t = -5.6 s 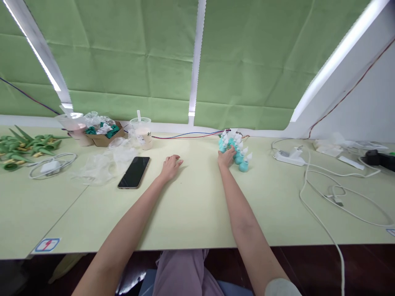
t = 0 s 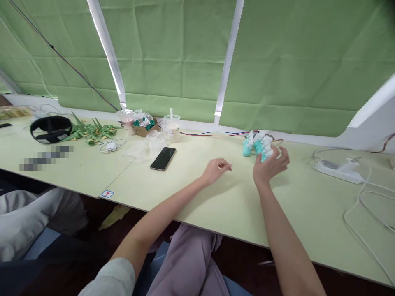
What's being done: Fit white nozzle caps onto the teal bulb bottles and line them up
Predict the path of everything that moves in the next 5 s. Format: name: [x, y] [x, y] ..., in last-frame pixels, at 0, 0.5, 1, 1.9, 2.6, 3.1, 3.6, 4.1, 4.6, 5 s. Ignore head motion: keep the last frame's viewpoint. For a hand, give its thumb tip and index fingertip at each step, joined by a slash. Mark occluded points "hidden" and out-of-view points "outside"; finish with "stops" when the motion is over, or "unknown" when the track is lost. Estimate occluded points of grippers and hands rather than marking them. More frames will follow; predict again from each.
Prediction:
teal bulb bottle: [266, 159] [252, 158] [197, 163] [202, 163] [202, 163] [204, 162] [207, 161] stops
teal bulb bottle: [261, 162] [261, 162] [261, 162] [249, 162] [264, 159] [271, 164] [268, 162] stops
white nozzle cap: [275, 160] [273, 159] [220, 161] [212, 156] stops
left hand: [231, 166]/[230, 172] [205, 157]/[204, 163] [217, 170]/[218, 165] [212, 163]/[211, 162] stops
right hand: [260, 153]/[271, 147] [270, 156]/[272, 153] [217, 162]/[218, 158] [247, 165]/[243, 159] [259, 159]/[266, 153] [264, 167]/[272, 162] [264, 164]/[271, 160] [260, 164]/[267, 162] [261, 166]/[270, 162] [258, 164]/[271, 164]

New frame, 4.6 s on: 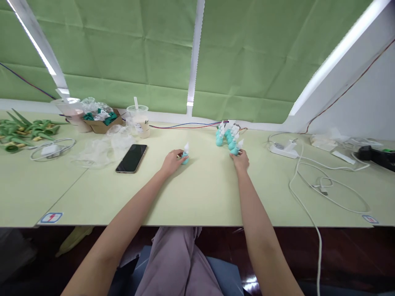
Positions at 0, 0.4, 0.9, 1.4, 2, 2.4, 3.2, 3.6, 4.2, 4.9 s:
teal bulb bottle: [235, 150] [236, 151] [237, 150] [237, 149] [235, 150] [234, 145] [225, 147] [230, 147] [236, 149] [235, 149]
right hand: [232, 154]/[238, 150] [230, 153]/[239, 151] [233, 152]/[238, 150] [232, 150]/[237, 153] [230, 153]/[238, 153] [228, 144]/[236, 139] [225, 151]/[221, 145] [228, 148]/[231, 144] [231, 154]/[237, 150] [230, 154]/[238, 149]

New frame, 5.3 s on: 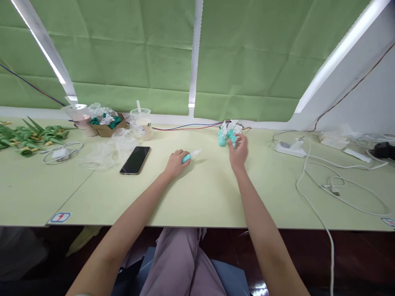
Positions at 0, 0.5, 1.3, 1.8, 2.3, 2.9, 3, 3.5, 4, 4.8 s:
teal bulb bottle: [186, 158] [188, 161] [185, 157] [185, 157] [174, 153] [167, 153] stops
white nozzle cap: [195, 154] [198, 157] [205, 153] [201, 156] [197, 159] [192, 156] [191, 157] [191, 157] [193, 158] [185, 155]
left hand: [190, 159]/[190, 156] [193, 161]/[192, 160] [189, 157]/[189, 157] [189, 158]/[189, 156] [178, 150]/[173, 142] [190, 158]/[192, 154] [190, 157]/[192, 154] [190, 157]/[192, 154] [191, 158]/[192, 155] [183, 155]/[184, 154]
right hand: [229, 141]/[234, 136] [198, 159]/[198, 156] [203, 153]/[204, 147] [201, 158]/[200, 155] [197, 159]/[197, 157] [195, 154]/[193, 153] [194, 154]/[192, 155] [191, 156]/[192, 155] [192, 156]/[193, 155] [199, 155]/[198, 156]

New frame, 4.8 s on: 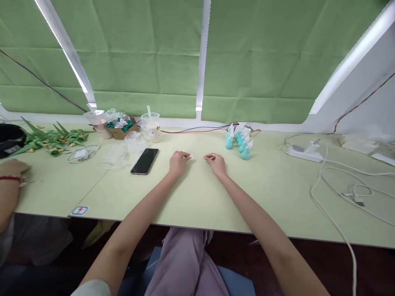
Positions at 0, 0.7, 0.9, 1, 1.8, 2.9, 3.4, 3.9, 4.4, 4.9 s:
teal bulb bottle: [174, 155] [174, 155] [174, 155] [174, 155] [186, 151] [193, 157] [192, 157] [193, 157] [195, 155] [183, 138]
white nozzle cap: [191, 157] [194, 137] [195, 138] [196, 138] [192, 138] [192, 138] [192, 138] [192, 138] [192, 138] hidden
left hand: [189, 157]/[190, 156] [190, 137]/[192, 138] [192, 139]/[193, 139] [193, 139]/[193, 139] [187, 153]/[188, 152] [199, 151]/[199, 157] [198, 151]/[200, 154] [200, 152]/[201, 155] [199, 150]/[200, 149] [183, 136]/[183, 133]
right hand: [205, 158]/[204, 159] [201, 138]/[199, 137] [200, 139]/[198, 136] [200, 140]/[197, 136] [199, 149]/[196, 146] [200, 151]/[199, 153] [200, 151]/[199, 151] [200, 150]/[201, 152] [211, 144]/[209, 146] [203, 139]/[202, 139]

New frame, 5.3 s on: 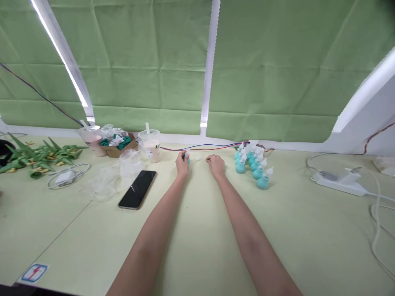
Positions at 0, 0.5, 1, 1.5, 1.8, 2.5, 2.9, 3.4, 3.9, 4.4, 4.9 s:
teal bulb bottle: [187, 160] [198, 168] [199, 169] [203, 168] [197, 163] [188, 153] [189, 152] [188, 154] stops
teal bulb bottle: [240, 167] [240, 167] [240, 167] [240, 167] [240, 167] [240, 167] [240, 167] [240, 167] [240, 167] [200, 175] [188, 164]
left hand: [187, 154]/[187, 151] [201, 168]/[203, 164] [202, 171]/[202, 167] [206, 169]/[204, 169] [200, 161]/[198, 163] [191, 155]/[190, 151] [192, 156]/[189, 148] [192, 154]/[185, 147] [183, 166]/[181, 158] [202, 177]/[205, 171] [192, 163]/[191, 159]
right hand: [208, 159]/[206, 161] [202, 163]/[200, 159] [203, 168]/[204, 163] [207, 167]/[207, 164] [226, 155]/[224, 152] [210, 160]/[209, 156] [211, 161]/[210, 157] [218, 155]/[223, 146] [248, 159]/[246, 156] [203, 174]/[207, 172] [220, 170]/[221, 166]

